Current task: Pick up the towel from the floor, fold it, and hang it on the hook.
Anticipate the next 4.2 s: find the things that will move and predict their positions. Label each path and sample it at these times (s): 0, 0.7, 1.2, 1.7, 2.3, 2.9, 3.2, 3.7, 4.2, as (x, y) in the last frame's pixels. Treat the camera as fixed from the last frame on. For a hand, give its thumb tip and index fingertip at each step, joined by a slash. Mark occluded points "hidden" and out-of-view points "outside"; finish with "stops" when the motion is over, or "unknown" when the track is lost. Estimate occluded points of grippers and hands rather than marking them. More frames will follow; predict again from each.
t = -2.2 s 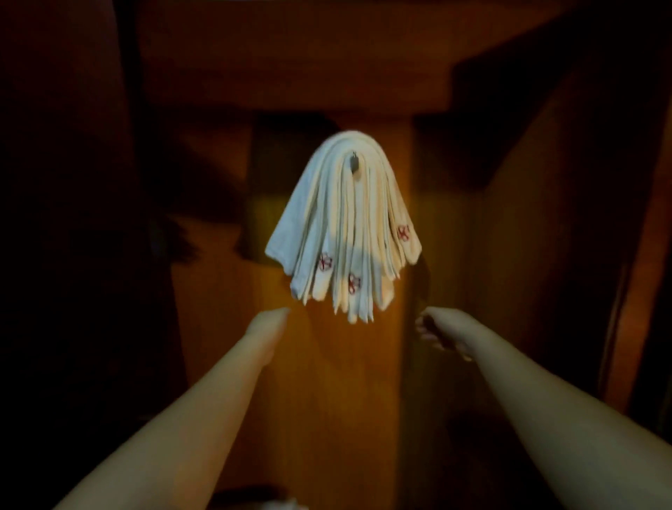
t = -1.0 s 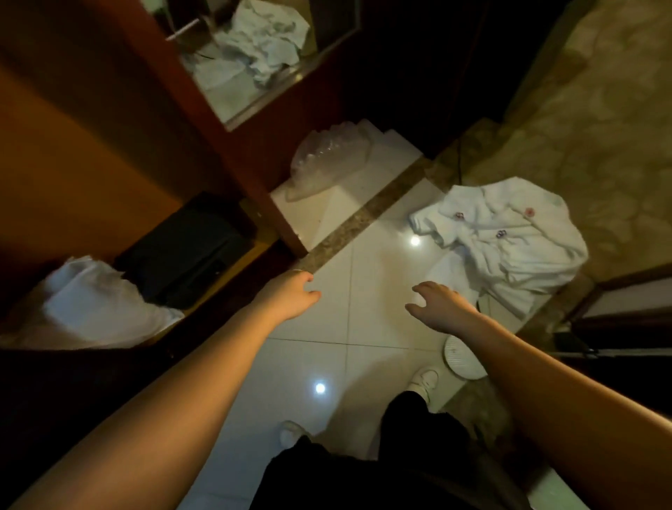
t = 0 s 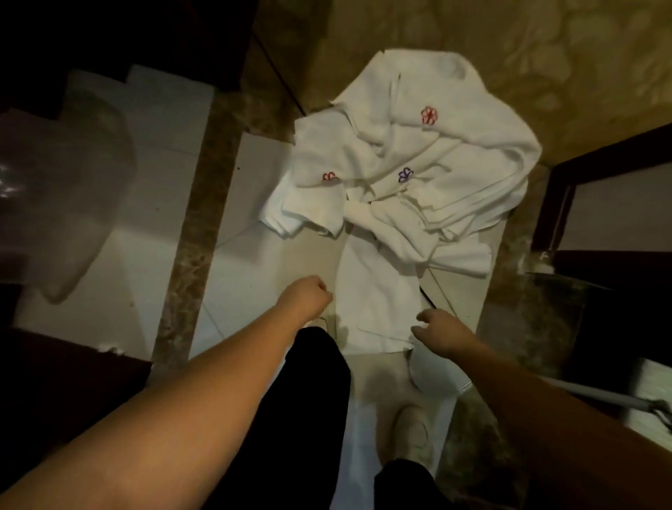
white towel with embroidered flower: (378, 291) (375, 287) (379, 275) (416, 250) hidden hidden hidden hidden hidden
left hand: (327, 294)/(323, 293) (357, 291)/(353, 290) (346, 274)/(342, 269) (278, 245)/(264, 218) unknown
right hand: (412, 328)/(419, 318) (380, 306)/(377, 296) (420, 293)/(419, 283) (543, 142)/(542, 129) unknown

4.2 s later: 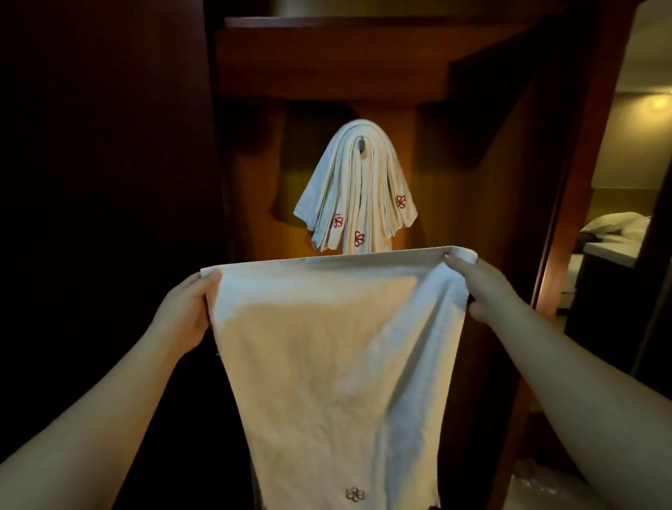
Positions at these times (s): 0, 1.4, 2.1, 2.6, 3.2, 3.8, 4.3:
white towel with embroidered flower: (341, 379) outside outside outside outside outside outside
left hand: (218, 272)/(232, 272) (374, 446)/(375, 399) (302, 476)/(310, 463) (285, 397)/(290, 403) (275, 399)/(267, 394) (288, 386)/(299, 387) (266, 450)/(275, 447)
right hand: (440, 257)/(446, 260) (366, 396)/(343, 391) (417, 365)/(389, 362) (429, 393)/(423, 389) (402, 387)/(406, 401) (443, 385)/(420, 384) (417, 459)/(400, 450)

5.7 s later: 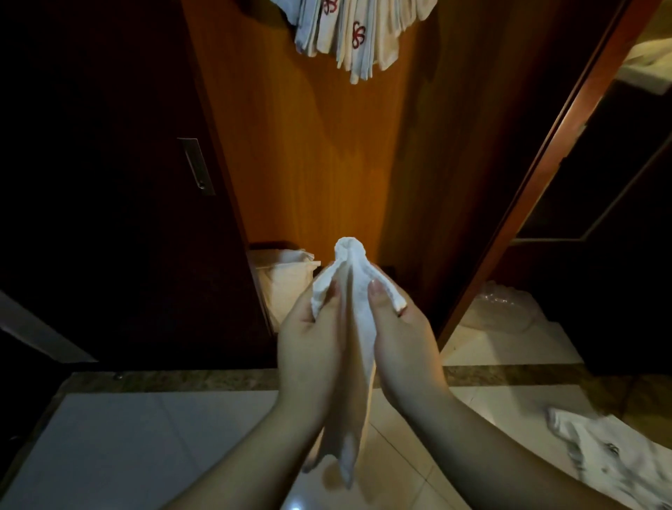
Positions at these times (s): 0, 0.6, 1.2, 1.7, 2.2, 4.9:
white towel with embroidered flower: (354, 352) (360, 325) (359, 307) (367, 277) (348, 250) outside
left hand: (343, 286)/(360, 284) (363, 294)/(373, 263) (341, 216)/(345, 198) (358, 211)/(379, 198) (340, 83)/(335, 94) outside/(329, 37)
right hand: (372, 281)/(358, 264) (364, 264)/(350, 238) (389, 178)/(361, 206) (427, 35)/(364, 105) (383, 239)/(348, 247) outside

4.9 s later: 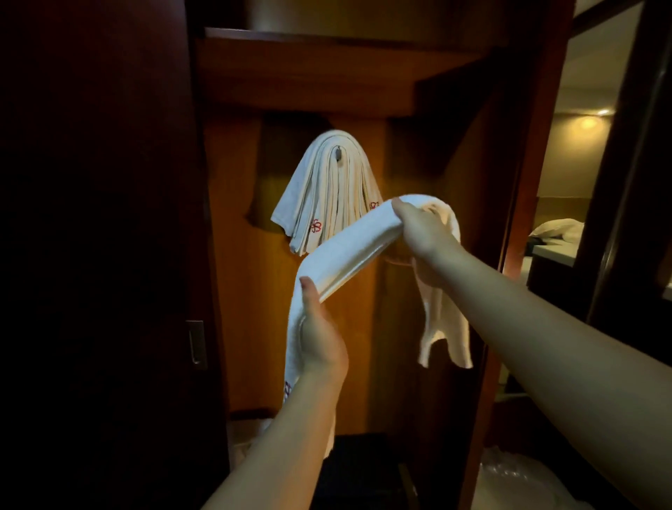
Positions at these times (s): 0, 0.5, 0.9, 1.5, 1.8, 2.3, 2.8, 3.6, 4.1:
white towel with embroidered flower: (357, 242) (339, 201) (347, 161) (354, 119) (344, 120) (338, 122) (326, 127) stops
left hand: (297, 268)/(317, 273) (265, 221)/(276, 220) (257, 175)/(271, 186) (277, 114)/(284, 124) (263, 98)/(270, 124) (281, 104)/(281, 121) (283, 117)/(283, 129) (283, 134)/(290, 145) (285, 147)/(287, 161)
right hand: (392, 198)/(395, 209) (409, 201)/(411, 213) (427, 170)/(427, 178) (401, 112)/(399, 123) (389, 103)/(388, 115) (387, 108)/(380, 122) (376, 118)/(369, 130) (380, 130)/(379, 136) (384, 145)/(374, 153)

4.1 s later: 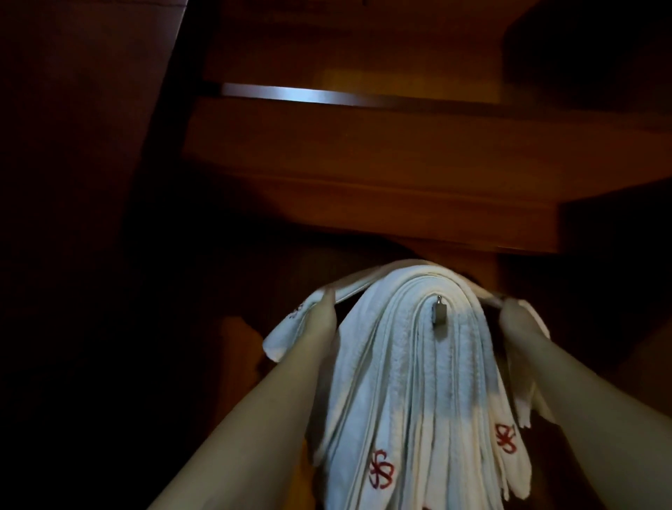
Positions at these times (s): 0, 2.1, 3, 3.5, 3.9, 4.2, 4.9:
white towel with embroidered flower: (412, 264) (557, 432) stops
left hand: (330, 284)/(329, 306) outside unknown
right hand: (510, 300)/(488, 311) outside unknown

